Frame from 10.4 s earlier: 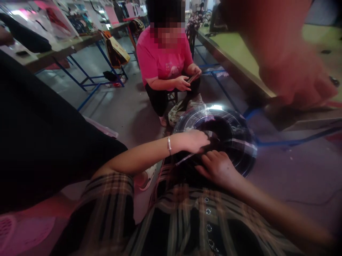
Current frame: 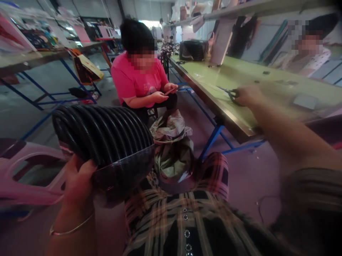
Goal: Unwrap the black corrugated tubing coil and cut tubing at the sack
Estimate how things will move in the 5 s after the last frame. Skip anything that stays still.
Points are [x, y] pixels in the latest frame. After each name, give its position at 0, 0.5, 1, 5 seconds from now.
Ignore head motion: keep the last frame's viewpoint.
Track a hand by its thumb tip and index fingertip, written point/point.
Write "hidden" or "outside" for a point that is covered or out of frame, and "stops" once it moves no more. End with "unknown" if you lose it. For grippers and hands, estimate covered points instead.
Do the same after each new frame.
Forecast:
black corrugated tubing coil: [106, 149] [97, 151] [94, 148] [170, 173]
black-handled scissors: [230, 93] [239, 90] [190, 150] [210, 152]
clear plastic wrap: [122, 173] [110, 166] [109, 169] [168, 140]
left hand: [102, 155]/[97, 151] [93, 149]/[89, 142] [89, 149]/[89, 144] unknown
right hand: [235, 96]/[241, 99] [234, 101]/[238, 101] [184, 156]/[192, 157] [192, 157]/[196, 145]

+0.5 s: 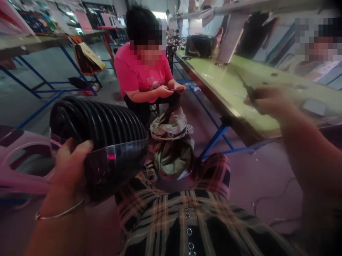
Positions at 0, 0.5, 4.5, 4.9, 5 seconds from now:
black corrugated tubing coil: [100, 146] [97, 142] [176, 173] [173, 167] [175, 169]
black-handled scissors: [250, 92] [195, 151] [219, 154] [213, 158] [217, 160]
clear plastic wrap: [113, 162] [111, 165] [176, 139] [173, 135] [175, 136]
right hand: [244, 103]/[248, 103] [189, 156]/[197, 157] [200, 158]/[203, 146] [194, 165]/[200, 151] [198, 163]/[203, 151]

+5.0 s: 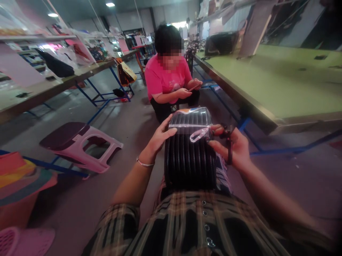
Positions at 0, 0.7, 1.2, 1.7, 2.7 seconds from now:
black-handled scissors: [228, 141] [248, 131] [219, 142] [243, 128] [228, 122]
clear plastic wrap: [190, 122] [197, 120] [204, 119] [202, 120] [202, 115]
left hand: [175, 128]/[175, 114] [186, 120]/[184, 125] [193, 119]/[189, 125] [182, 116]/[182, 122] [189, 118]/[185, 118]
right hand: [209, 142]/[216, 134] [245, 136]/[221, 143] [227, 120]/[206, 157] [236, 132]/[230, 140] [219, 123]/[224, 123]

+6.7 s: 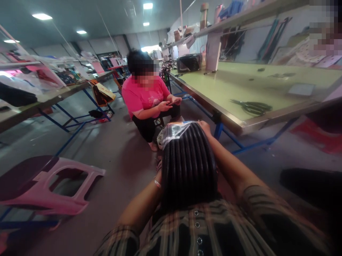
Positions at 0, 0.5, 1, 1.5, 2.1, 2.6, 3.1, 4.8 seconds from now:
black corrugated tubing coil: [189, 162] [188, 159] [186, 160] [190, 161] [189, 160] [186, 163] [180, 164] [191, 163]
clear plastic wrap: [179, 131] [180, 128] [177, 129] [177, 124] [178, 123] [177, 123] [178, 122] [212, 150]

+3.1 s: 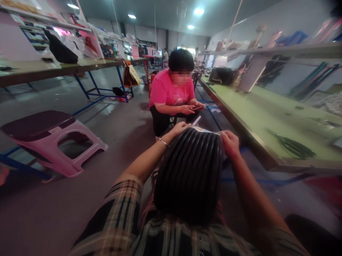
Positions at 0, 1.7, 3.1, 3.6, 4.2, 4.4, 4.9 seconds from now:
black corrugated tubing coil: [189, 173] [204, 177] stops
clear plastic wrap: [202, 129] [227, 172] [217, 156] [226, 168] [231, 175] [230, 170] [231, 168]
left hand: [191, 124]/[188, 131] [224, 227]/[205, 197] [228, 233]/[207, 200] [225, 231]/[206, 200] [223, 228]/[205, 198] stops
right hand: [219, 133]/[217, 136] [260, 186]/[257, 185] [219, 167]/[223, 170] [236, 180]/[240, 180] [255, 192]/[259, 204] [255, 181]/[260, 193] [250, 165]/[254, 172]

